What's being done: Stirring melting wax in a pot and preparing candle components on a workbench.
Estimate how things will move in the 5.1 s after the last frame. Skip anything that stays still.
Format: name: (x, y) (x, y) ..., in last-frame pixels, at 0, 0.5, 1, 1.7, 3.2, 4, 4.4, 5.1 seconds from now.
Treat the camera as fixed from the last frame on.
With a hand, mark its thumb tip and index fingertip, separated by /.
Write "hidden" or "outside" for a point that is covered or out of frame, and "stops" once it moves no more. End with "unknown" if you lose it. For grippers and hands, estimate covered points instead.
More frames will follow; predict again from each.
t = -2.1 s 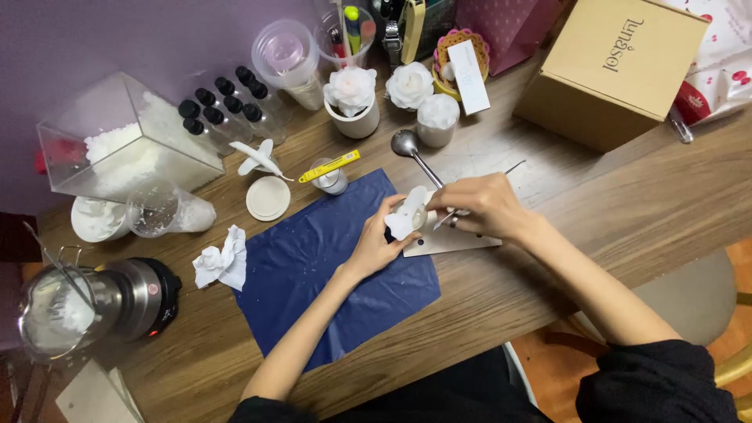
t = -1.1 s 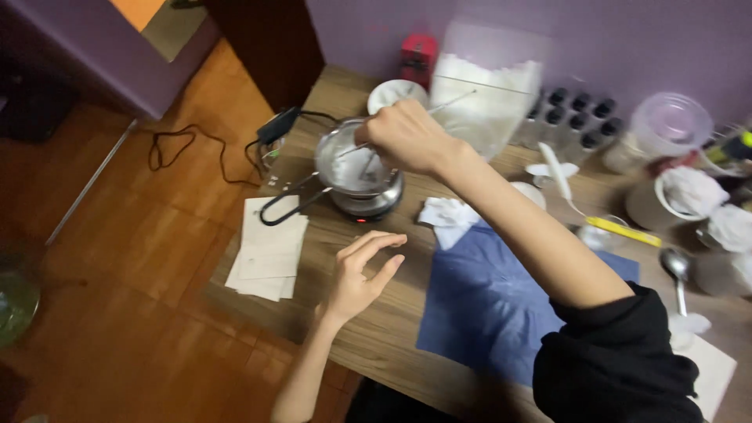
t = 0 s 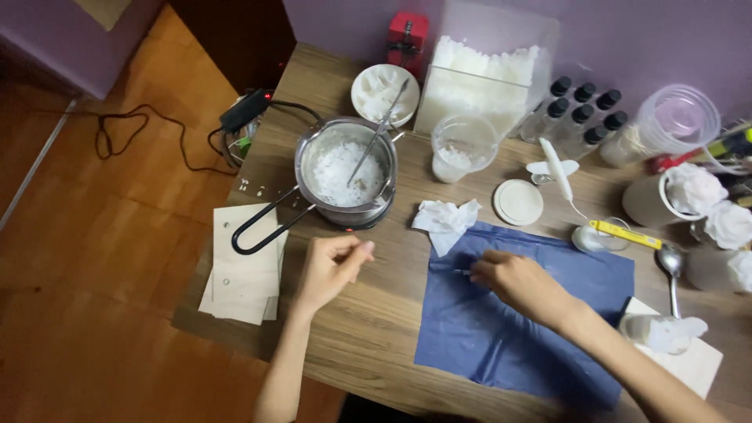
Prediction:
slim metal stirring spoon: (378, 133) (378, 133) (378, 133) (378, 133) (363, 131) (356, 133) (377, 125) (394, 118)
left hand: (371, 246)/(374, 261) (313, 218)/(292, 193) (308, 211)/(282, 184) (308, 210)/(288, 192) stops
right hand: (478, 278)/(481, 279) (451, 194)/(441, 183) (343, 165)/(333, 154) (406, 88)/(421, 98) (363, 122)/(356, 130) (367, 125)/(361, 127) (379, 117)/(376, 118) (396, 104)/(388, 115)

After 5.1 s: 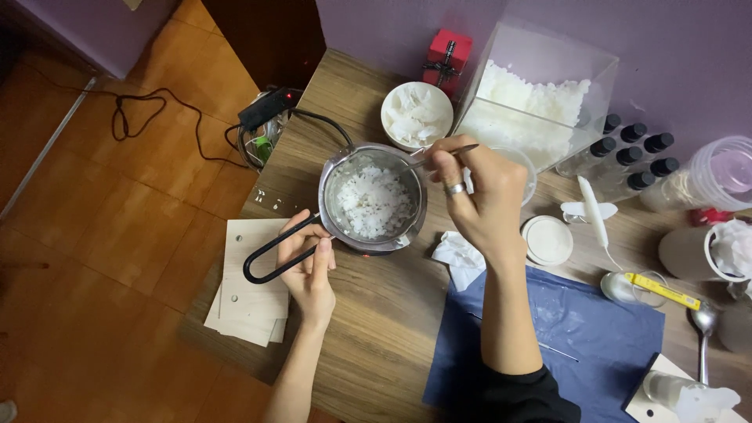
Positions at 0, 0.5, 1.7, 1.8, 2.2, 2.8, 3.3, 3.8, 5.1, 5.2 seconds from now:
slim metal stirring spoon: (430, 160) (436, 181) (408, 176) (409, 179) (412, 192) (397, 169) (399, 184) (403, 174) (392, 174) (403, 168)
right hand: (436, 148)/(424, 157) (435, 166)/(425, 179) (418, 176)/(416, 179) (417, 178)/(412, 184) (417, 179)/(427, 197) (408, 164)/(401, 169) (403, 170)/(396, 177) (402, 163)/(400, 170) (397, 162)/(399, 168) (410, 158)/(408, 162)

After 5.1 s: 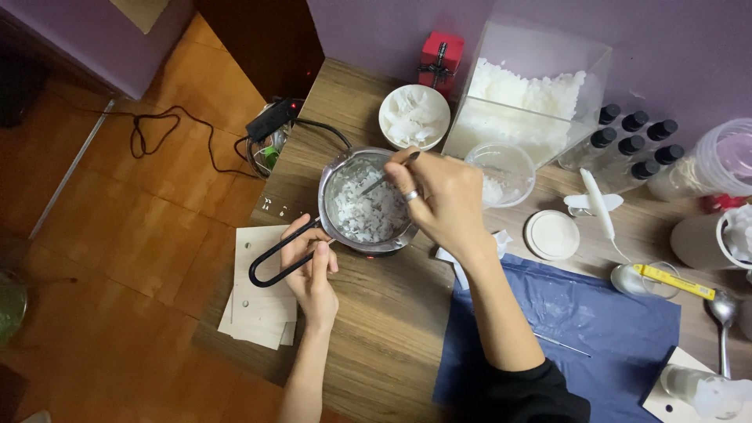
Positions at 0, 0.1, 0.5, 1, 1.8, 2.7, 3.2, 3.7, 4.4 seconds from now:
slim metal stirring spoon: (385, 177) (396, 171) (406, 163) (395, 173) (381, 178) (385, 173) (373, 194) (413, 162) (399, 201)
right hand: (388, 166)/(391, 171) (401, 161)/(400, 165) (409, 152)/(407, 161) (410, 160)/(403, 169) (384, 169)/(387, 172) (394, 162)/(394, 167) (376, 177)/(377, 186) (420, 154)/(416, 159) (399, 187)/(401, 201)

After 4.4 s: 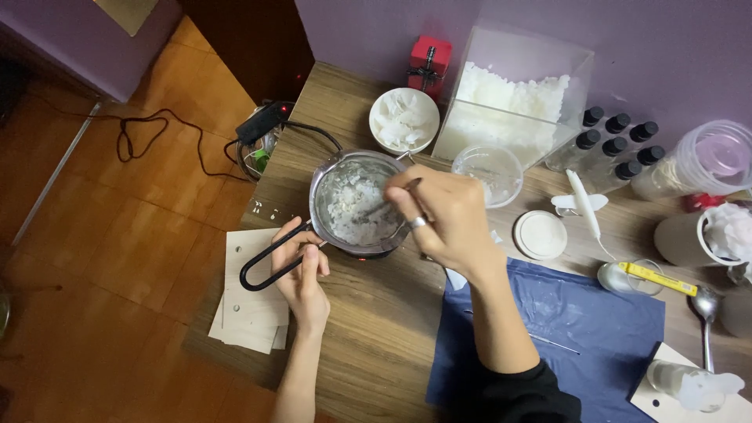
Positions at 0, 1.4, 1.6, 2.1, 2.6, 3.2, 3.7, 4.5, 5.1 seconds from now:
slim metal stirring spoon: (388, 202) (377, 181) (377, 185) (377, 184) (376, 183) (380, 183) (379, 210) (385, 186) (381, 180)
right hand: (388, 188)/(390, 202) (388, 180)/(380, 186) (387, 180)/(381, 186) (385, 179)/(378, 188) (384, 178)/(378, 185) (386, 176)/(383, 183) (375, 199)/(381, 212) (388, 173)/(382, 182) (386, 168)/(381, 174)

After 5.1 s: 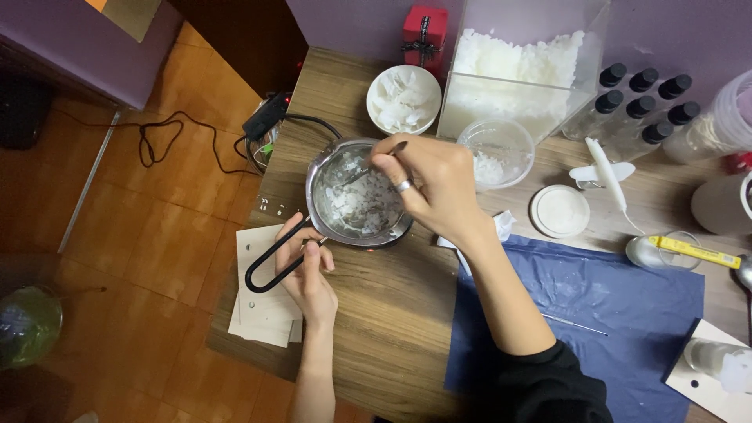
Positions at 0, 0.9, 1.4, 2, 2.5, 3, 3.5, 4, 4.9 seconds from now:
slim metal stirring spoon: (370, 168) (361, 173) (364, 171) (370, 164) (395, 167) (388, 166) (370, 189) (381, 170) (374, 164)
right hand: (373, 155)/(370, 161) (364, 163)/(364, 170) (368, 164)/(363, 169) (370, 156)/(371, 161) (400, 165)/(399, 162) (385, 165)/(396, 177) (372, 187)/(375, 188) (385, 174)/(395, 185) (382, 162)/(374, 171)

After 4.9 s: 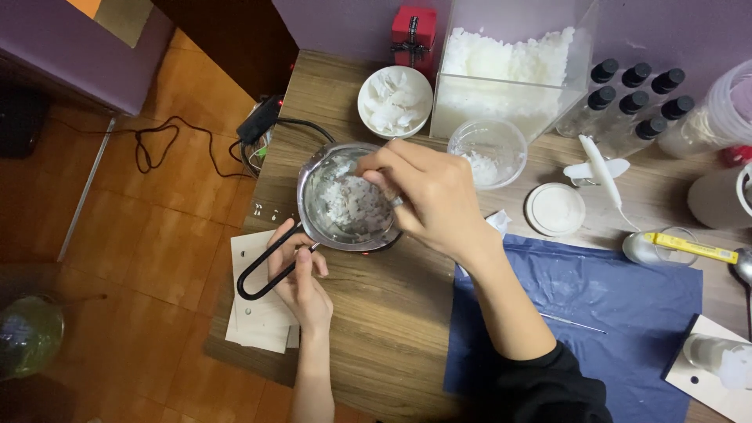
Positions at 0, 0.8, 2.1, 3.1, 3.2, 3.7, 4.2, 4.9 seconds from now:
slim metal stirring spoon: (362, 172) (359, 171) (353, 172) (351, 173) (349, 173) (344, 190) (349, 189) (365, 178)
right hand: (370, 169)/(363, 178) (366, 166)/(366, 172) (351, 168)/(351, 169) (349, 166)/(351, 168) (349, 167)/(351, 171) (347, 179)/(342, 186) (349, 179)/(344, 189) (360, 167)/(361, 175)

